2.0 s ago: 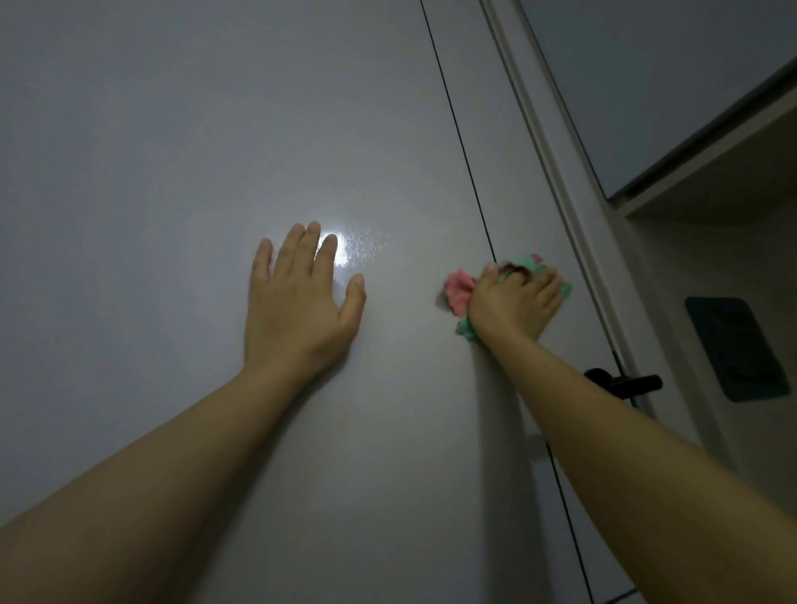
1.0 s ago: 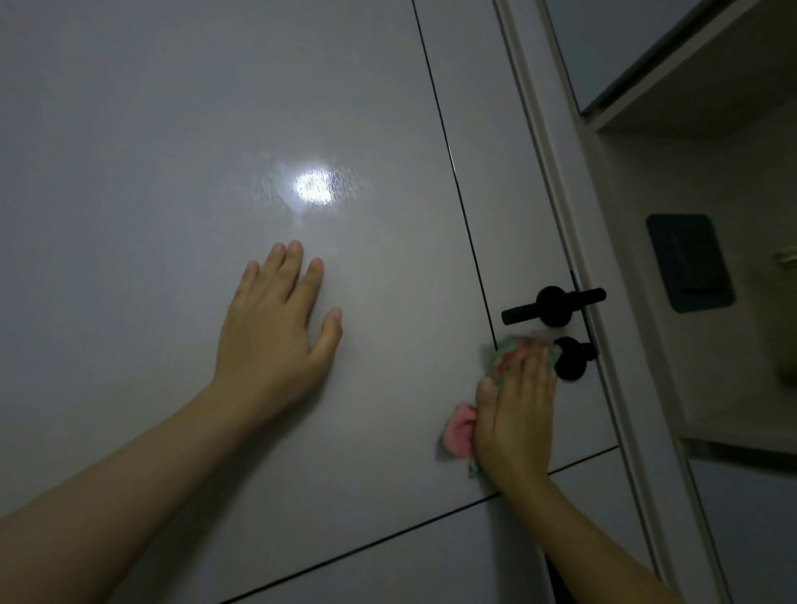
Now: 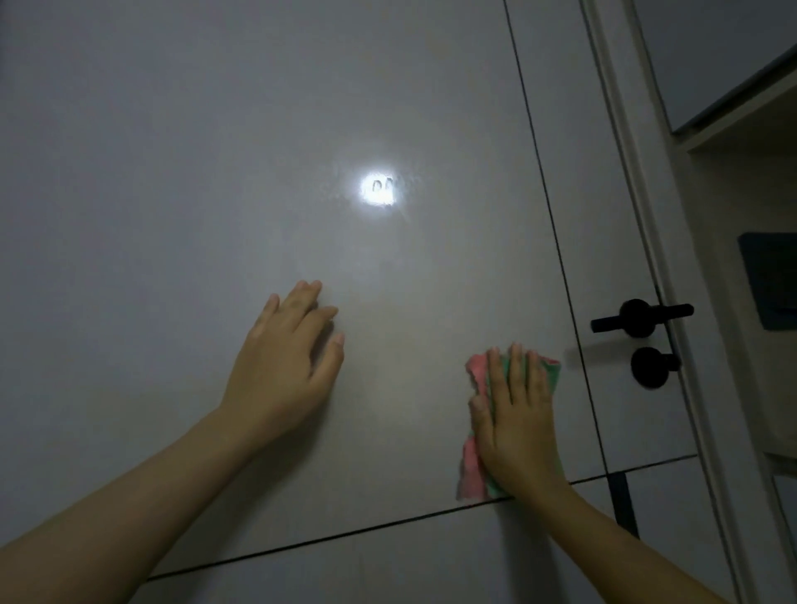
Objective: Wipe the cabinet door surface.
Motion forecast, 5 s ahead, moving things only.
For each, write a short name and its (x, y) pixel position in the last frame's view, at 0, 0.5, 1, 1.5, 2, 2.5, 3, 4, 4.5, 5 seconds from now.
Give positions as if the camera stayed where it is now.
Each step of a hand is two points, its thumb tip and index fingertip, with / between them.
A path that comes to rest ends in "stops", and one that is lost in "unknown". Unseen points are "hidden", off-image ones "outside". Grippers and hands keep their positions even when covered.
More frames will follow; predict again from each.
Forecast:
pink and green cloth: (501, 421) (438, 356) (386, 285) (304, 266) (199, 347) (113, 386) (92, 470) (128, 561) (155, 561) (239, 544)
left hand: (339, 334)/(333, 312) (216, 353)/(211, 313) (83, 360)/(77, 315) (32, 396)/(23, 341) outside outside outside outside outside outside
right hand: (477, 388)/(495, 345) (419, 325)/(430, 285) (368, 253)/(381, 214) (278, 239)/(291, 195) (161, 330)/(158, 280) (70, 377)/(51, 324) (55, 470)/(35, 417) (101, 556)/(81, 492) (125, 554)/(113, 492) (213, 527)/(200, 471)

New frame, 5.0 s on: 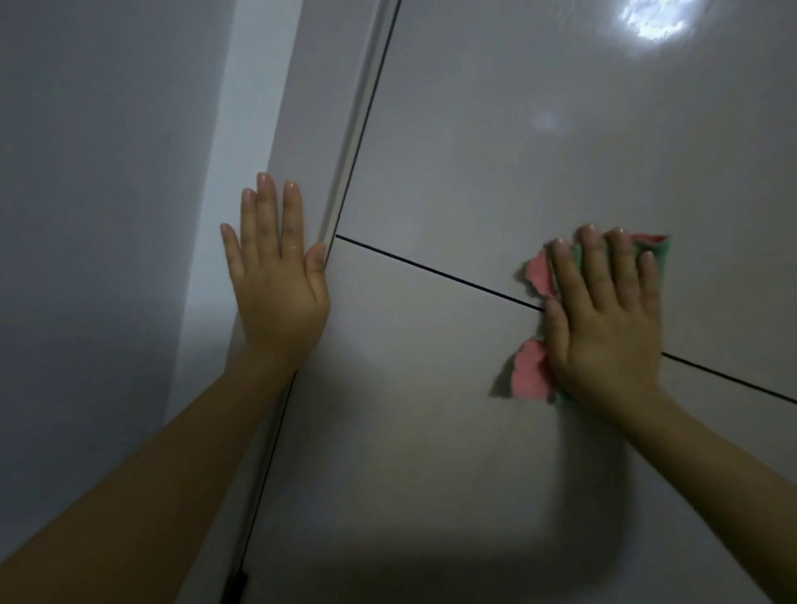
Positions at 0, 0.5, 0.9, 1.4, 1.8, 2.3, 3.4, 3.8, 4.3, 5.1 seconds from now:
pink and green cloth: (583, 314) (718, 325) (685, 337) (713, 358) outside outside outside outside (703, 444) (496, 381)
left hand: (312, 236)/(283, 184) (469, 265)/(447, 202) (528, 240)/(507, 179) (651, 265)/(630, 188) outside outside outside outside (625, 284)/(629, 222) (354, 372)/(334, 320)
right hand: (555, 287)/(573, 230) (686, 299)/(711, 244) (666, 321)/(669, 266) (695, 345)/(696, 291) outside outside outside outside (674, 422)/(680, 373) (465, 368)/(462, 320)

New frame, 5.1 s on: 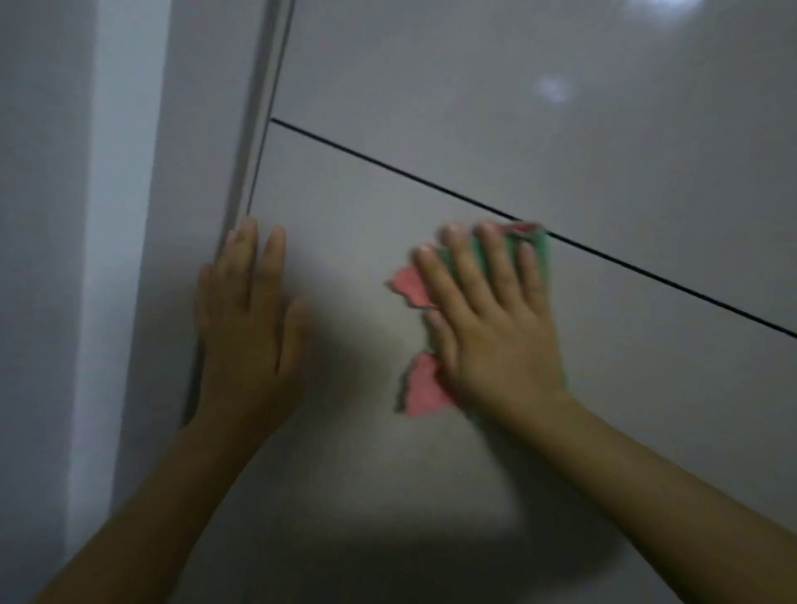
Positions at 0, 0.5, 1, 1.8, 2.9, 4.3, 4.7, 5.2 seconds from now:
pink and green cloth: (468, 314) (390, 376) (405, 435) (303, 502) (321, 552) outside outside outside
left hand: (295, 294)/(272, 230) (240, 412)/(201, 349) (226, 421)/(190, 361) (213, 486)/(177, 439) (196, 509)/(154, 477) (198, 540)/(153, 510) (189, 564)/(142, 537) (199, 570)/(140, 546)
right hand: (432, 298)/(432, 237) (362, 365)/(340, 313) (392, 429)/(356, 390) (290, 510)/(261, 476) (311, 569)/(282, 535) outside outside outside

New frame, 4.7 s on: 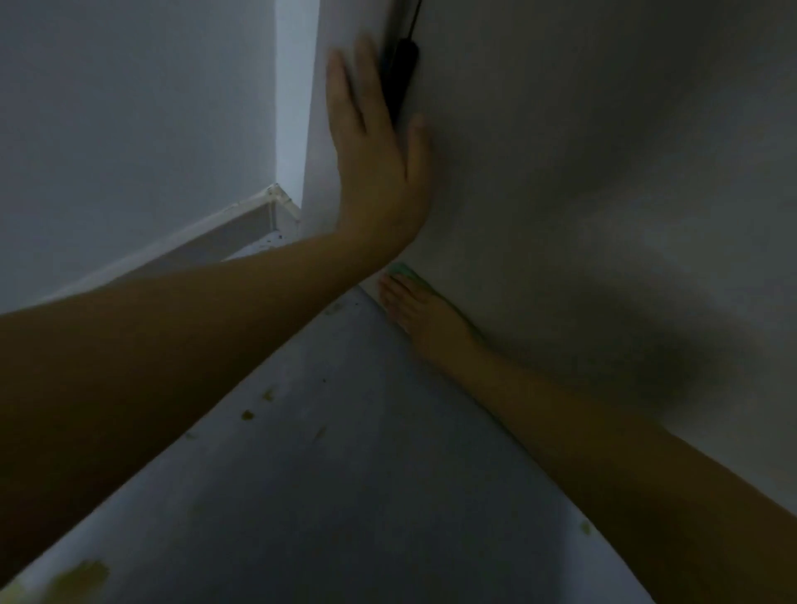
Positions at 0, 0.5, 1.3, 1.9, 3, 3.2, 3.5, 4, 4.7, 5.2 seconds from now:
pink and green cloth: (411, 284) (417, 308) (436, 320) (512, 369) (715, 244) (568, 198) (557, 283) (642, 344) (621, 381) (651, 446)
left hand: (415, 115)/(359, 63) (420, 145)/(356, 81) (440, 137)/(356, 89) (452, 151)/(373, 98) (456, 208)/(417, 170) (433, 204)/(409, 169) (455, 210)/(424, 170) (524, 280)/(478, 237) (521, 322)/(489, 271) (510, 325)/(480, 279)
right hand: (402, 332)/(373, 292) (406, 358)/(377, 322) (425, 373)/(399, 334) (515, 420)/(491, 368) (676, 237)/(700, 155) (558, 217)/(543, 145) (535, 323)/(542, 243) (609, 361)/(616, 305) (614, 394)/(576, 348) (632, 444)/(610, 400)

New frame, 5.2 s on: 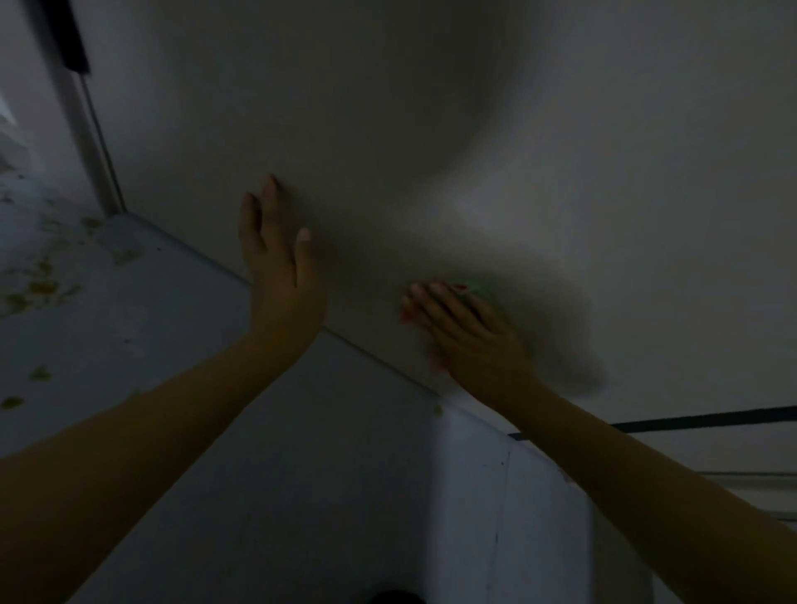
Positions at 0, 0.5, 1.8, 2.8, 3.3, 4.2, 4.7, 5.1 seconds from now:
pink and green cloth: (453, 319) (376, 329) (540, 307) (519, 293) outside outside outside outside
left hand: (298, 228)/(262, 184) (324, 234)/(254, 201) (378, 232)/(295, 201) (432, 232)/(333, 216) (480, 210)/(366, 182) outside outside unknown
right hand: (442, 323)/(414, 286) (357, 359)/(326, 330) (493, 305)/(507, 257) (473, 308)/(477, 255) (782, 263)/outside outside outside outside

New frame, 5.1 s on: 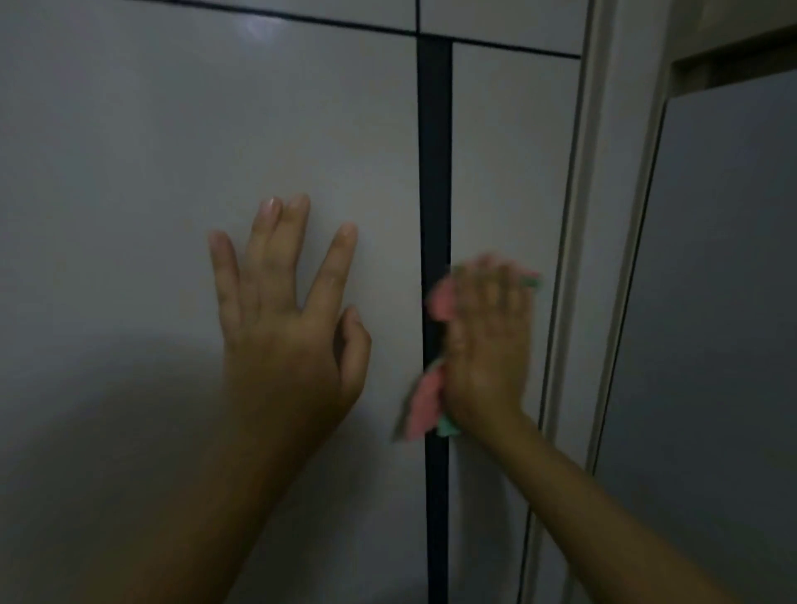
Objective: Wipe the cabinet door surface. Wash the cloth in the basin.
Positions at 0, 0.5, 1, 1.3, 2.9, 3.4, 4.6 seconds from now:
pink and green cloth: (461, 349) (470, 243) (476, 337) (481, 430) hidden outside hidden
left hand: (338, 296)/(332, 218) (354, 285)/(339, 209) (418, 358)/(404, 294) (412, 379)/(401, 320) unknown
right hand: (462, 314)/(480, 257) (467, 195)/(485, 135) (469, 304)/(493, 256) (491, 405)/(519, 366) unknown

